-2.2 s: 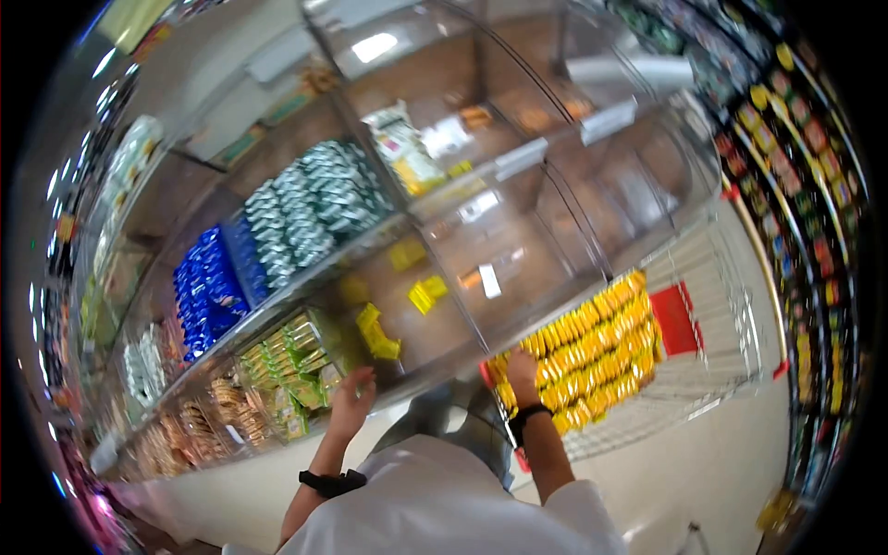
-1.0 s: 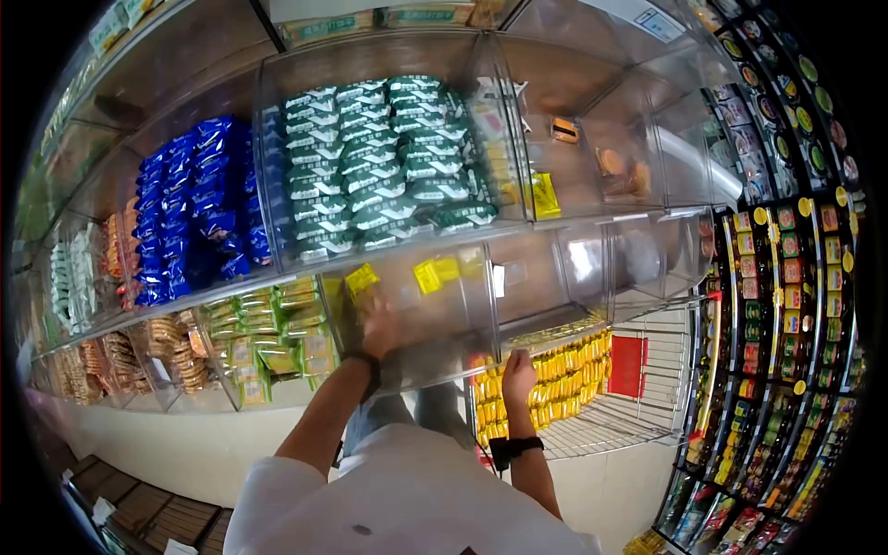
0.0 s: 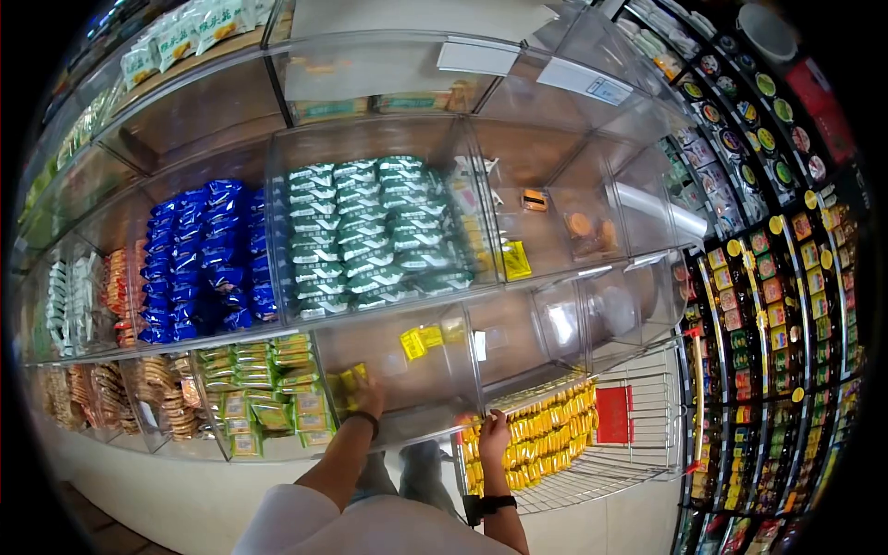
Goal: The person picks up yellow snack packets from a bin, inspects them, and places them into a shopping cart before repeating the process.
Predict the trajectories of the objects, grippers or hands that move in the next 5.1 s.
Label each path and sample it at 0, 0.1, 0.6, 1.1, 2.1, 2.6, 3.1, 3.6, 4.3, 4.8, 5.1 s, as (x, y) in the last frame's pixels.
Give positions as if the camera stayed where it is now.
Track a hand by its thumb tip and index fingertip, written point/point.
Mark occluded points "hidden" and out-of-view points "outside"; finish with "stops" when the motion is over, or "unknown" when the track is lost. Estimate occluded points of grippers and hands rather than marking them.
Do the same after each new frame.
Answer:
bunch of yellow snack packets: (352, 379) (351, 377) (361, 419) (368, 425) (409, 401) (414, 400) (414, 401) (418, 396) (426, 400) stops
left hand: (377, 400)/(372, 378) (377, 404)/(372, 382) (375, 420)/(372, 413) (385, 426)/(377, 421) (406, 413)/(399, 387) (410, 431)/(399, 396) (403, 429)/(397, 393) (399, 420)/(398, 390) (384, 404)/(403, 386) (414, 412)/(408, 388) (396, 401)/(398, 385)
right hand: (489, 418)/(493, 412) (487, 423)/(493, 411) (486, 420)/(492, 410) (477, 411)/(480, 403) (432, 421)/(428, 412) (425, 432)/(424, 407) (423, 431)/(422, 408) (428, 424)/(429, 402) (437, 415)/(438, 393) (442, 406)/(433, 390) (436, 420)/(438, 393)

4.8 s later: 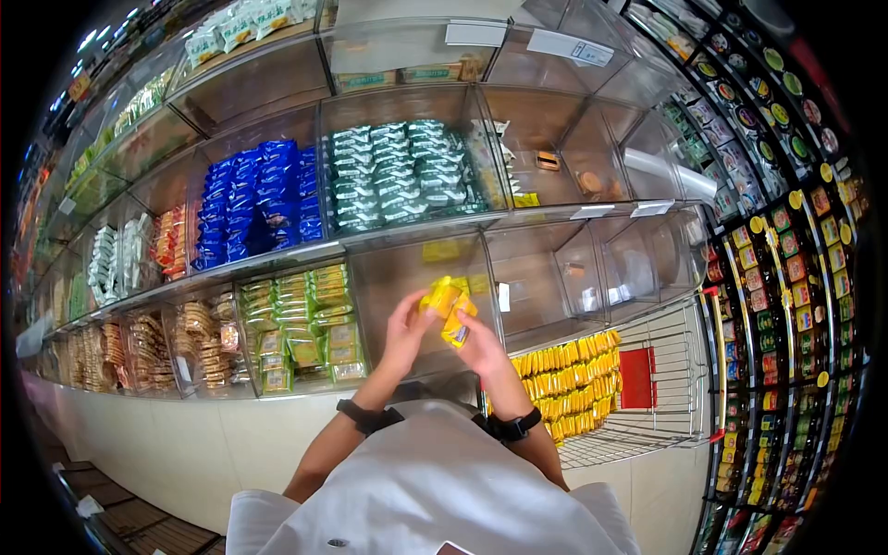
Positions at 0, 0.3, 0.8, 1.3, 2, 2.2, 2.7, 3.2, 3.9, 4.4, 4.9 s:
bunch of yellow snack packets: (448, 308) (447, 310) (442, 313) (443, 316) (448, 318) (447, 319) (443, 322) (443, 321) (449, 307) (425, 297) (439, 302)
left hand: (433, 311)/(429, 293) (417, 301)/(420, 290) (436, 313)/(426, 292) (431, 316)/(419, 295) (434, 321)/(433, 299) (434, 321)/(428, 297) (430, 320)/(418, 299) (436, 327)/(430, 308) (413, 307)/(423, 316) (418, 307)/(416, 286) (432, 323)/(425, 288)
right hand: (459, 313)/(452, 303) (453, 324)/(456, 305) (440, 334)/(443, 313) (447, 325)/(454, 306) (441, 333)/(449, 314) (443, 334)/(451, 315) (438, 333)/(451, 308) (447, 325)/(446, 313) (447, 332)/(466, 301) (438, 334)/(445, 309) (453, 317)/(462, 298)

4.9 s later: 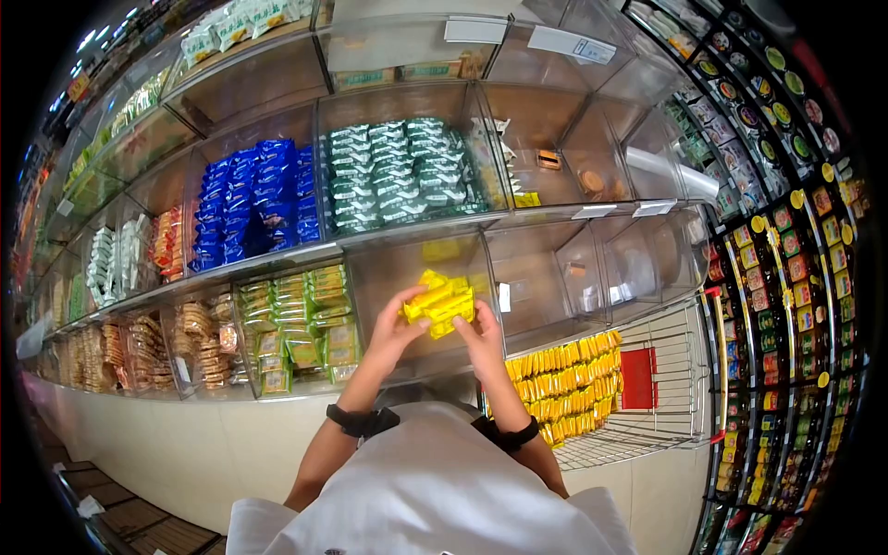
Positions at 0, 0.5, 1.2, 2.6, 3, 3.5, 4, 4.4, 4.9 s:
bunch of yellow snack packets: (438, 304) (455, 309) (447, 308) (441, 317) (441, 315) (440, 314) (429, 314) (425, 318) (426, 327)
left hand: (430, 326)/(424, 290) (446, 336)/(439, 291) (437, 332)/(442, 309) (411, 323)/(412, 285) (414, 319)/(415, 288) (418, 319)/(412, 280) (421, 316)/(400, 287) (408, 309)/(399, 302) (406, 311)/(409, 314)
right hand: (453, 320)/(462, 300) (474, 316)/(457, 298) (468, 311)/(456, 295) (457, 316)/(459, 294) (459, 315)/(464, 295) (455, 316)/(464, 290) (444, 329)/(449, 303) (451, 314)/(446, 308) (444, 322)/(442, 309)

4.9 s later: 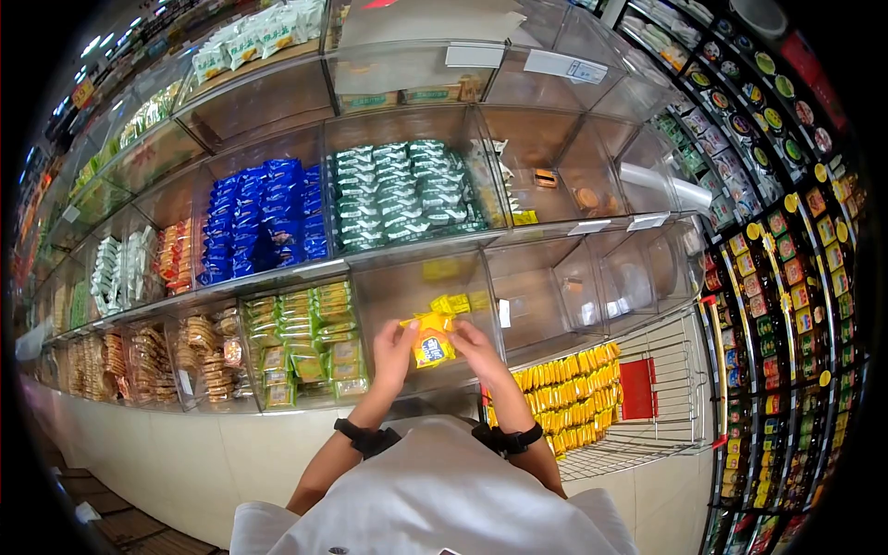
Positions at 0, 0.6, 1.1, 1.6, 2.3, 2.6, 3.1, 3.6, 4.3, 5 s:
bunch of yellow snack packets: (430, 340) (426, 332) (428, 327) (425, 337) (441, 328) (442, 330) (449, 361) (478, 400) (526, 381) hidden
left hand: (411, 325)/(413, 328) (384, 318)/(393, 327) (384, 318)/(392, 324) (403, 318)/(409, 311) (405, 323)/(411, 315) (441, 345)/(427, 318) (450, 378)/(443, 340) (468, 404)/(478, 366) (406, 396)/(404, 384) (433, 359)/(433, 348)
right hand: (447, 335)/(445, 323) (462, 332)/(456, 316) (459, 333)/(456, 315) (437, 345)/(432, 325) (451, 335)/(447, 319) (451, 337)/(450, 319) (459, 372)/(462, 330) (477, 412)/(487, 395) (512, 381)/(533, 377) (500, 379)/(531, 374)

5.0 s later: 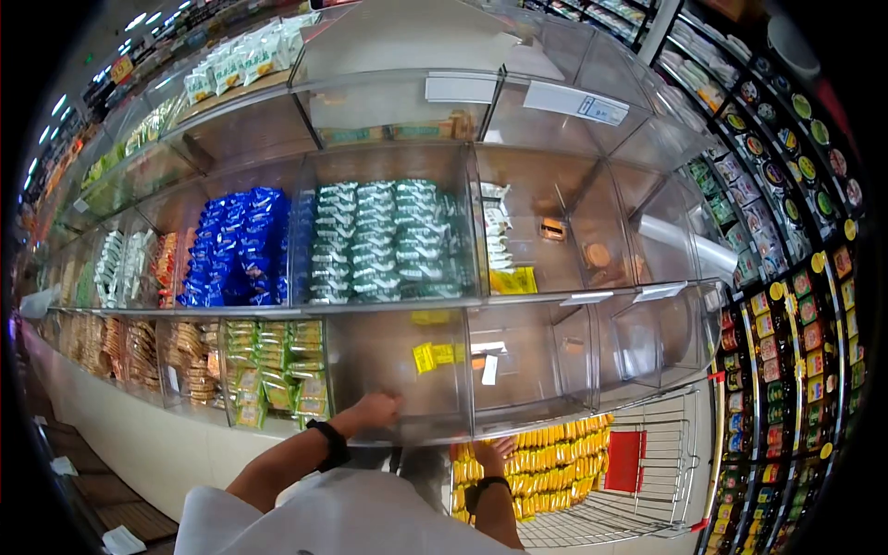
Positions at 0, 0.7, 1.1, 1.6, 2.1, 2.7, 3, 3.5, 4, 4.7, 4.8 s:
yellow snack packet: (423, 358) (423, 358) (411, 360) (409, 368) (423, 372) (408, 399) (406, 401) (412, 417) (419, 412) stops
left hand: (397, 414)/(399, 402) (411, 374)/(426, 360) (420, 379)/(422, 372) (403, 388)/(414, 377) (417, 386)/(415, 384) (397, 414)/(397, 379) (385, 410)/(392, 386) (395, 426)/(396, 412) (395, 439)/(389, 390) (402, 436)/(393, 401) (403, 434)/(394, 400)
right hand: (473, 437)/(509, 436) (469, 519)/(487, 520) (482, 476)/(501, 469) (461, 473)/(480, 465) (461, 507)/(481, 504) (453, 425)/(456, 418) (434, 412)/(435, 402) (435, 415)/(431, 404) (432, 426)/(441, 405) (428, 425)/(432, 419) (430, 424)/(432, 418)

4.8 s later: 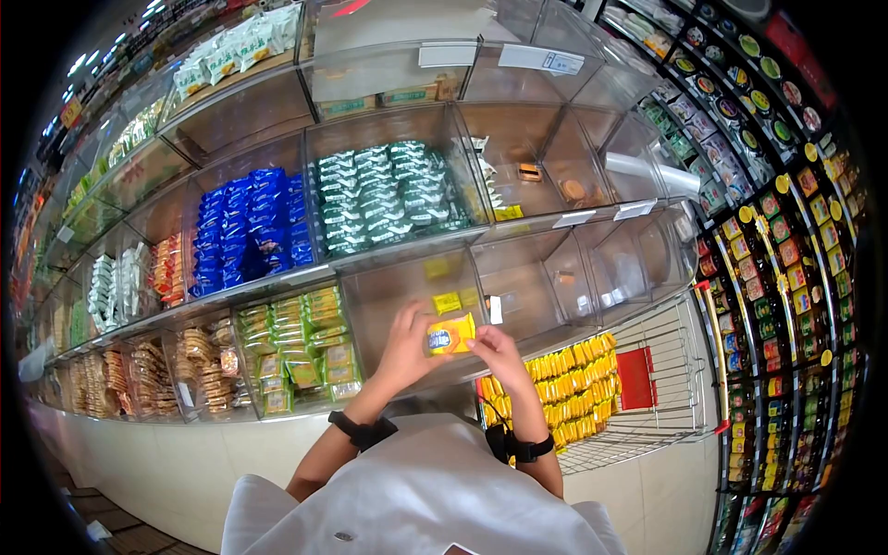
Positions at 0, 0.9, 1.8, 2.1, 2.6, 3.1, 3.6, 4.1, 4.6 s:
yellow snack packet: (450, 334) (523, 355) (528, 375) (554, 356) hidden hidden hidden hidden hidden
left hand: (448, 356)/(435, 323) (455, 350)/(456, 318) (414, 376)/(411, 358) (415, 370)/(410, 352) (437, 377)/(435, 358) (428, 375)/(425, 357) (437, 370)/(434, 354) (467, 381)/(466, 364) (448, 377)/(446, 359)
right hand: (469, 342)/(469, 338) (529, 363)/(534, 355) (524, 383)/(534, 371) (540, 361)/(550, 351) (529, 466)/(520, 432) (498, 458)/(494, 429) (506, 453)/(503, 424) (561, 466)/(549, 432) (616, 364)/(604, 360)

